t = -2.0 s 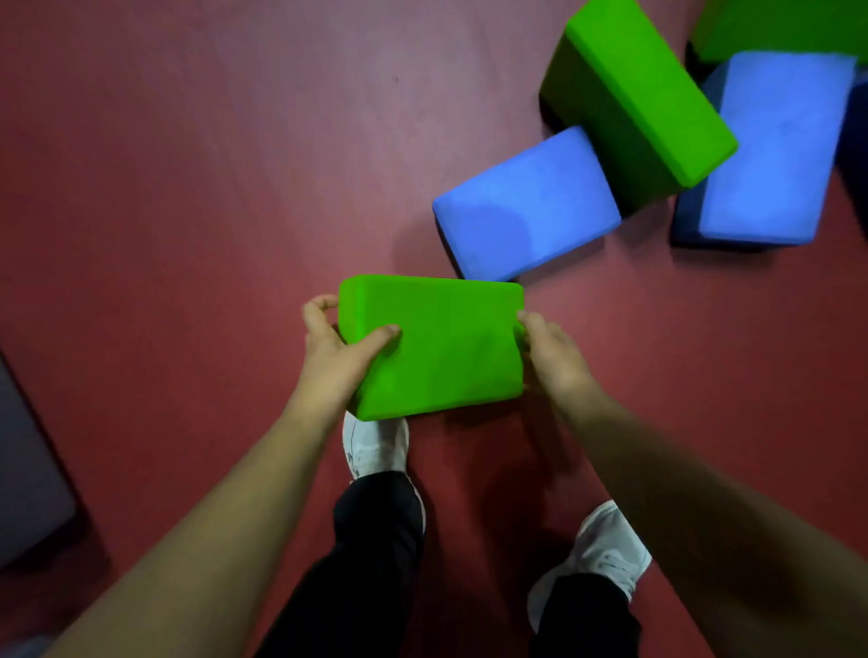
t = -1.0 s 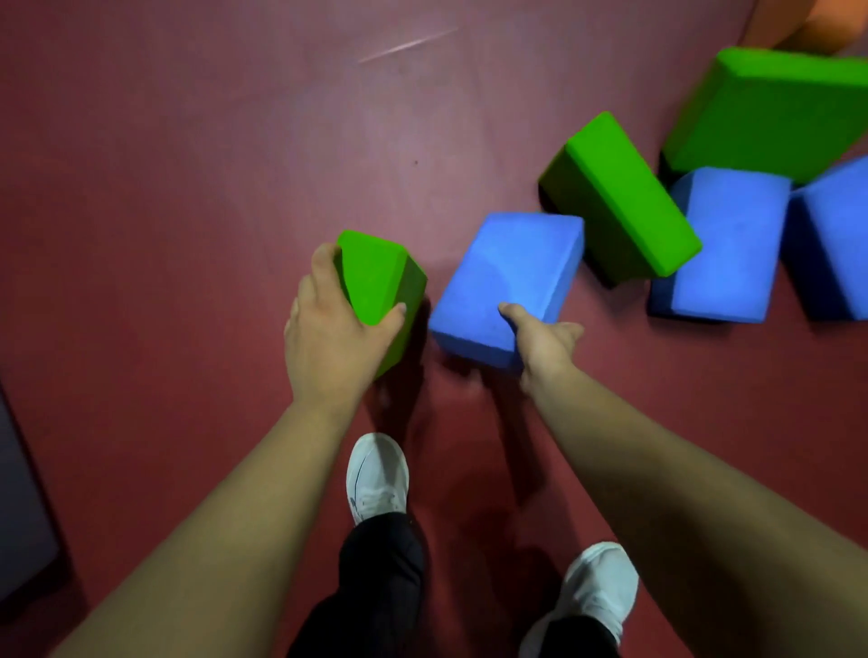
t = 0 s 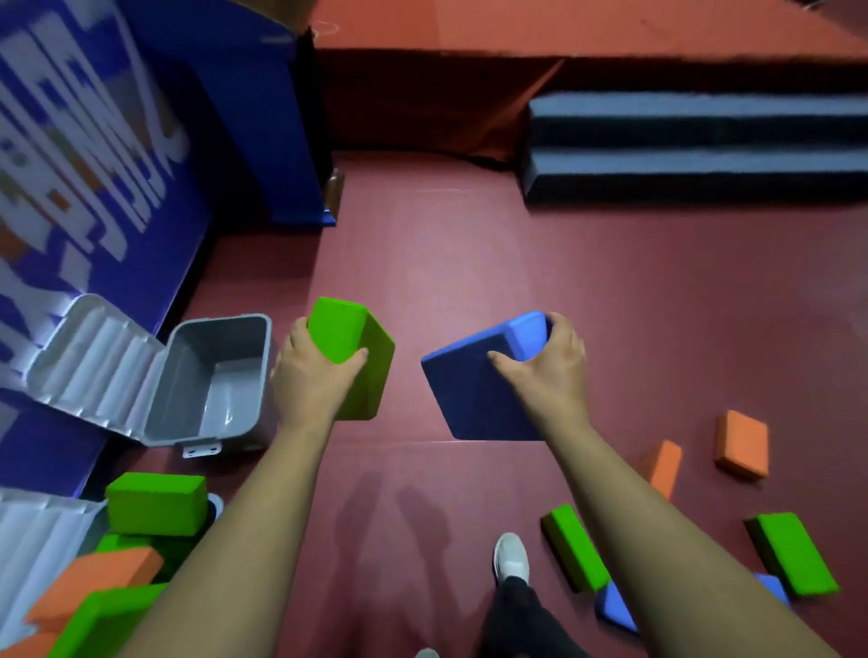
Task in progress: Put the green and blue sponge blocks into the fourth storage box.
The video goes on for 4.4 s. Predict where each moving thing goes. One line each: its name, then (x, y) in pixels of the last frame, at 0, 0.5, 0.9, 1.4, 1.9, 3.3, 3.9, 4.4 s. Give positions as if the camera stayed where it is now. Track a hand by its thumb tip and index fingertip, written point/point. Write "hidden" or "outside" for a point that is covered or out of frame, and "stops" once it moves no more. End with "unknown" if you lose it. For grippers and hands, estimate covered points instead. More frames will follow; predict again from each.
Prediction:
green sponge block: (353, 355) (287, 284) (161, 292) (75, 279) (123, 320) (166, 392) (169, 384) (169, 384)
blue sponge block: (486, 380) (402, 260) (243, 253) (148, 245) (150, 289) (178, 370) (159, 315) (159, 315)
left hand: (363, 349)/(307, 324) (290, 277)/(233, 278) (169, 294)/(116, 308) (91, 283)/(45, 297) (133, 314)/(108, 342) (150, 400)/(144, 413) outside outside
right hand: (496, 351)/(541, 315) (400, 235)/(418, 197) (240, 239)/(244, 212) (143, 234)/(150, 213) (147, 286)/(143, 274) (158, 362)/(169, 356) outside outside

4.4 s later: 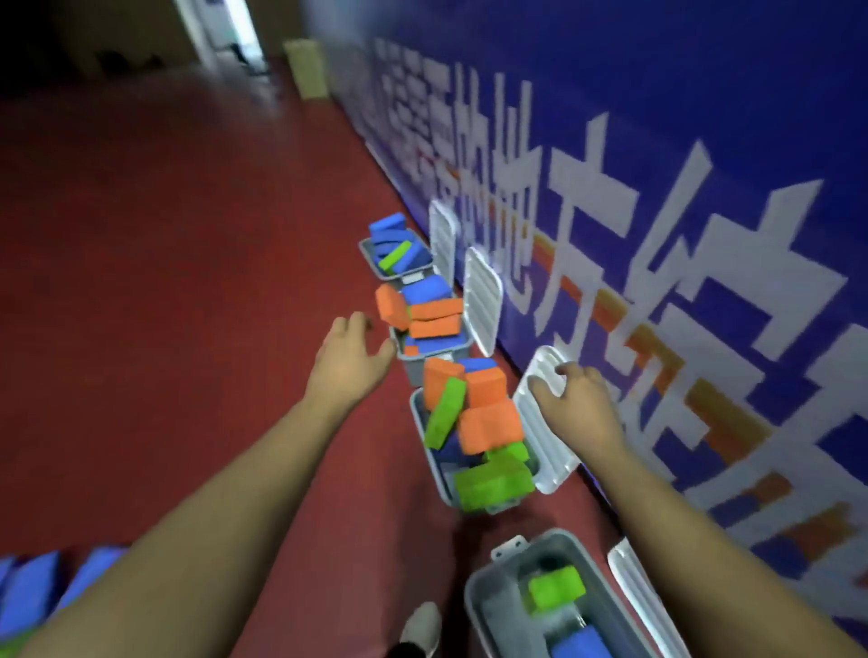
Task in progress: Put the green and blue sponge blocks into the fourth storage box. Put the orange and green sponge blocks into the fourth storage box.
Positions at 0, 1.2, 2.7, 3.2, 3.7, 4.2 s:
left hand: (391, 342)/(371, 332) outside outside outside outside outside
right hand: (532, 377)/(555, 377) outside outside outside outside outside

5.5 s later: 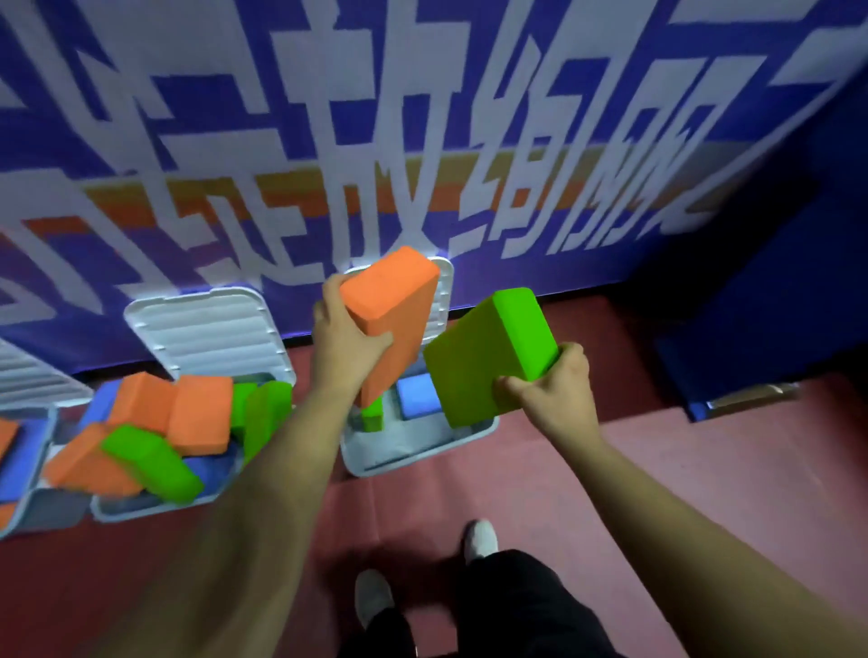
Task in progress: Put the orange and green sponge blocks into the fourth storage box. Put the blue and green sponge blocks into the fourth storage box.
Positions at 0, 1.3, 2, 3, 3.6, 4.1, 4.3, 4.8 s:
orange sponge block: (392, 315) (428, 403) (428, 411) (428, 411) hidden hidden hidden hidden
green sponge block: (490, 357) (455, 387) (459, 400) stops
left hand: (388, 333)/(348, 277) (439, 381)/(419, 372) (393, 265)/(379, 267) outside unknown
right hand: (502, 380)/(546, 358) (447, 386)/(457, 365) (448, 264)/(461, 259) (266, 416)/(248, 381) unknown

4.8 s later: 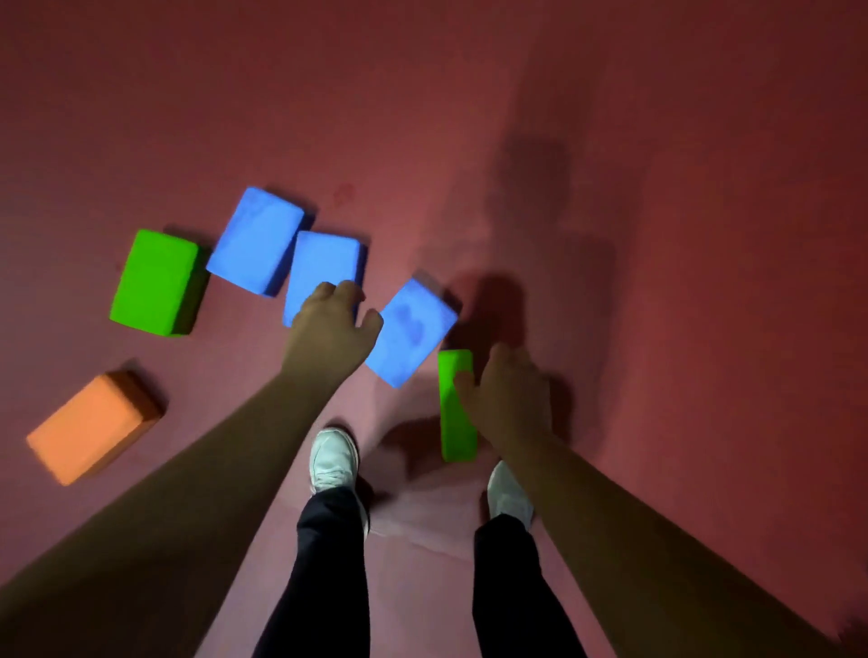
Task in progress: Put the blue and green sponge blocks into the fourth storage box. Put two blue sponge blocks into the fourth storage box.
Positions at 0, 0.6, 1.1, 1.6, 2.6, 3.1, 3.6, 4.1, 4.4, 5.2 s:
blue sponge block: (410, 331) (407, 330) (401, 284) hidden hidden hidden outside outside outside hidden
green sponge block: (457, 404) (450, 394) (460, 378) hidden hidden hidden outside outside outside outside
left hand: (372, 311)/(359, 302) (391, 359)/(375, 348) (384, 302)/(338, 286) unknown
right hand: (459, 370)/(491, 360) (434, 381)/(478, 361) (449, 366)/(497, 340) unknown

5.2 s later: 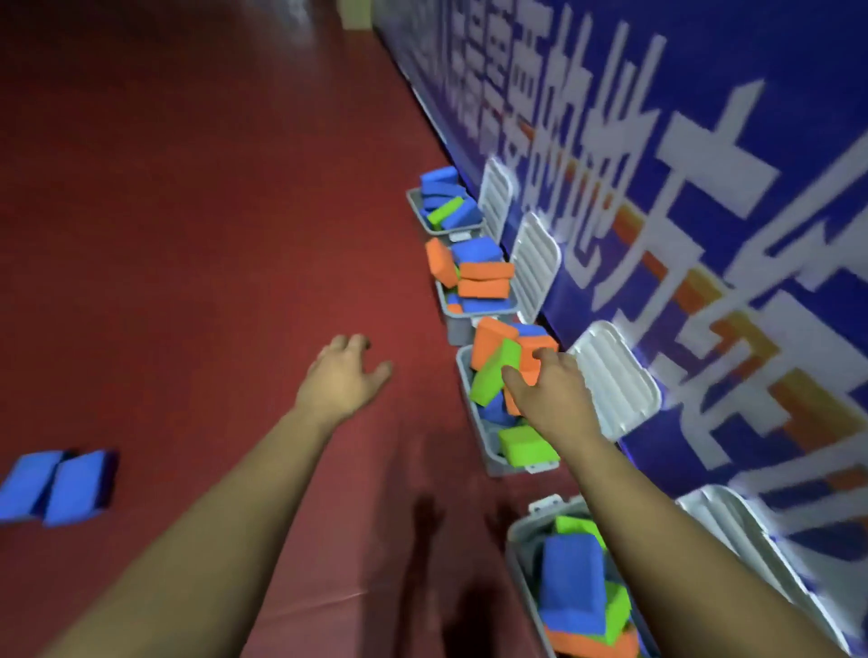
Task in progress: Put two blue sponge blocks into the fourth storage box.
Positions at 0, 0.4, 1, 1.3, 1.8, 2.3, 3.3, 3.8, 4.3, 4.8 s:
blue sponge block: (27, 486) (27, 486) (27, 486) (27, 486) (27, 486) (27, 486) outside outside outside outside
blue sponge block: (77, 487) (77, 487) (77, 487) (77, 487) (77, 487) (77, 487) (61, 490) outside outside outside
left hand: (390, 363)/(368, 348) outside outside outside outside outside outside outside outside outside
right hand: (506, 370)/(535, 358) (115, 347)/(164, 325) outside outside outside (5, 451)/(21, 443) (55, 485)/(72, 464) outside outside outside

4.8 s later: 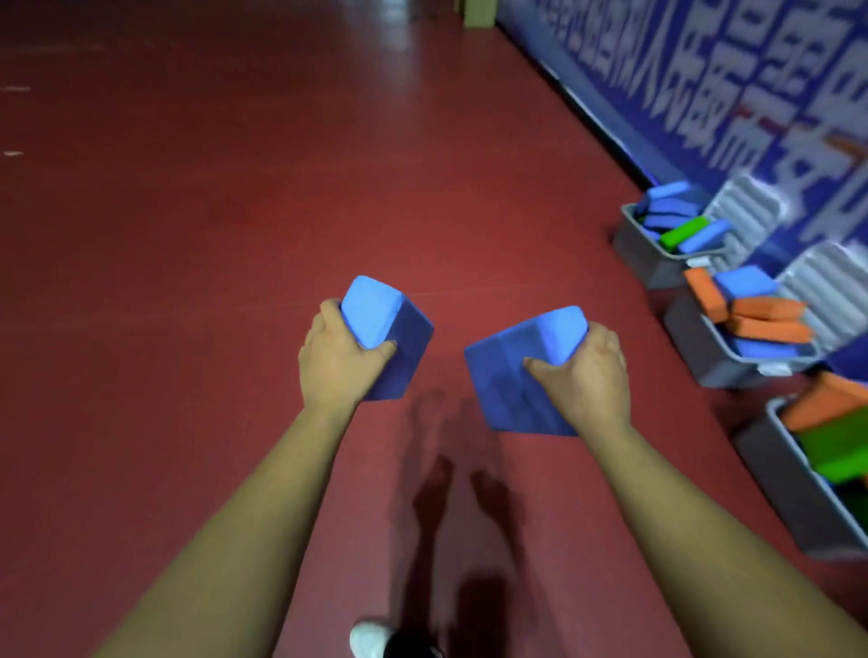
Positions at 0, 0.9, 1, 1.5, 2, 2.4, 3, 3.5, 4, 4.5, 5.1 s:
blue sponge block: (387, 335) outside outside outside outside outside outside outside outside outside hidden
blue sponge block: (526, 373) outside outside outside outside outside outside outside outside outside hidden
left hand: (392, 345)/(347, 313) outside outside outside outside outside outside outside outside outside unknown
right hand: (529, 362)/(582, 337) outside outside outside outside outside outside outside outside outside outside

